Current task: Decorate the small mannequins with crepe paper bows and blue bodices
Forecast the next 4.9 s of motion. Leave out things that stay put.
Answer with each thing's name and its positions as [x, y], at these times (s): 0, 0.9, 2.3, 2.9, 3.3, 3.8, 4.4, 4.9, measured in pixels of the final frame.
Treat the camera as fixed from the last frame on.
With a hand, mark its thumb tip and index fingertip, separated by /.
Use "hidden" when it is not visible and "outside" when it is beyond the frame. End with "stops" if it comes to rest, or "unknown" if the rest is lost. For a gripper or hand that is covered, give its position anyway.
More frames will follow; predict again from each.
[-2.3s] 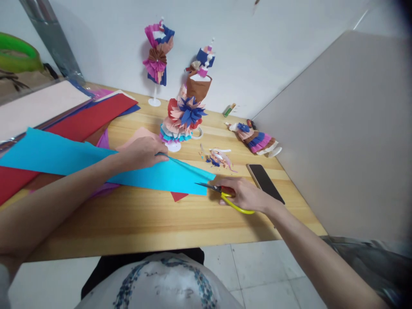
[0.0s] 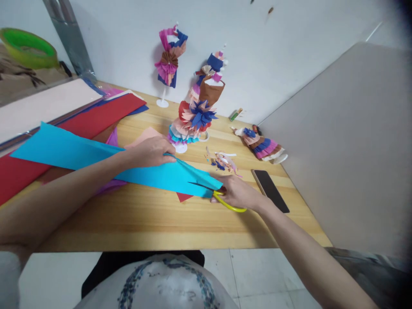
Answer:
yellow and red handled scissors: [216, 191] [213, 192] [209, 191] [201, 185] [200, 185] [200, 186] [205, 186] [197, 185]
left hand: [174, 158]/[169, 161] [174, 158]/[163, 161] [172, 157]/[159, 156] stops
right hand: [210, 199]/[214, 195] [206, 198]/[204, 190] [203, 197]/[199, 183] [197, 193]/[198, 189] [192, 194]/[193, 189] [197, 190]/[189, 180] [198, 195]/[190, 174] [192, 190]/[192, 185]

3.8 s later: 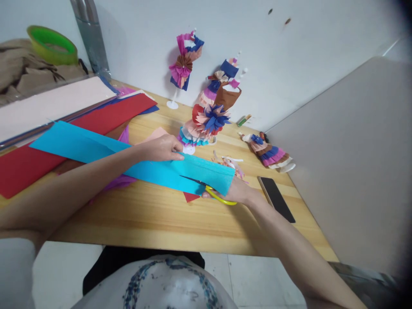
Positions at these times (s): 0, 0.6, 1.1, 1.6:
right hand: [204, 192]/[196, 181] [206, 197]/[198, 176] [200, 192]/[200, 187] [200, 189]/[191, 172]

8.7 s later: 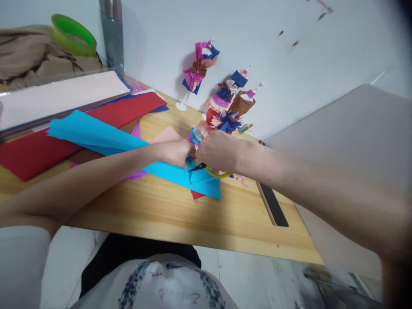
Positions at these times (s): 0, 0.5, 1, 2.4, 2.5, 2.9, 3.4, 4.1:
yellow and red handled scissors: hidden [221, 168] [245, 192] [206, 182] [206, 182] [205, 183] [215, 185] [273, 173]
long turquoise crepe paper sheet: [129, 145] [129, 144] [137, 147] [134, 145] [134, 145] [133, 145] [136, 149] [141, 153]
small turquoise crepe paper piece: hidden hidden hidden [197, 152] [198, 152] [195, 151] [207, 158] [233, 172]
left hand: [184, 166]/[190, 166] [181, 166]/[188, 165] [204, 178]/[199, 175] [187, 159]/[181, 156] [188, 159]/[182, 156] [185, 156]/[179, 154] unknown

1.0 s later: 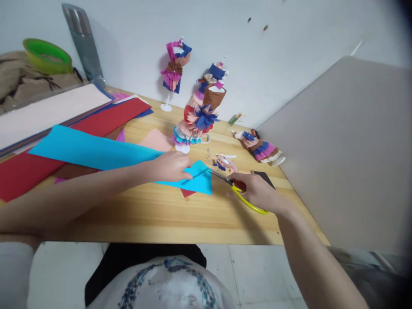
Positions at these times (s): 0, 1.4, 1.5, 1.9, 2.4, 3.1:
yellow and red handled scissors: [234, 185] [196, 180] [196, 180] [195, 181] [205, 182] [245, 163]
small turquoise crepe paper piece: hidden [180, 152] [180, 152] [178, 151] [188, 156] [208, 166]
left hand: [190, 176]/[186, 174] [170, 160]/[165, 158] [171, 160]/[165, 158] [168, 158]/[162, 156] unknown
right hand: [227, 191]/[230, 187] [196, 184]/[193, 176] [194, 184]/[193, 176] [196, 182]/[195, 179] [203, 189]/[202, 181] [214, 168]/[219, 163]

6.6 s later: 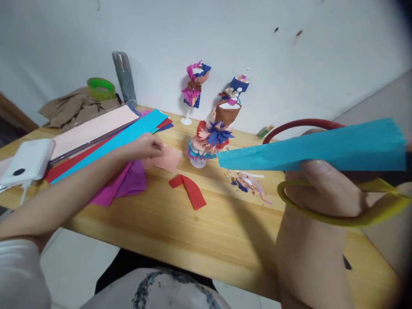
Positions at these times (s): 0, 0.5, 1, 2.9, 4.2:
yellow and red handled scissors: [360, 179] hidden hidden [201, 178] [203, 180]
small turquoise crepe paper piece: [315, 149] hidden hidden [188, 194] [172, 216]
red crepe paper scrap: [190, 189] [190, 189] [197, 169] hidden hidden
peach crepe paper scrap: [165, 158] [183, 192] [176, 184] [186, 163] hidden
left hand: [159, 154]/[158, 156] [184, 185]/[197, 177] [181, 173]/[175, 175] [188, 162]/[183, 164] [178, 153]/[184, 147]

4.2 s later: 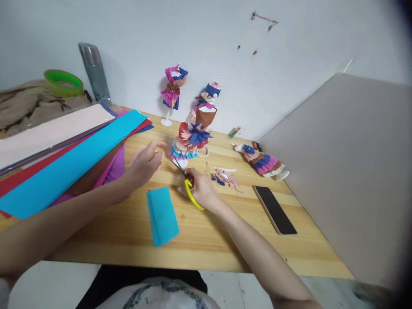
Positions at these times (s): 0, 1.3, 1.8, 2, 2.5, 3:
yellow and red handled scissors: [187, 179] [173, 179] stops
bunch of small paper trimmings: [224, 178] [214, 173] [210, 170] [205, 166] hidden hidden
left hand: [162, 155]/[168, 149] [214, 173]/[214, 170] unknown
right hand: [179, 189]/[182, 177] [213, 169]/[212, 171] [216, 153]/[214, 166] [205, 153]/[205, 165] [223, 157]/[221, 151] [228, 158]/[226, 163]

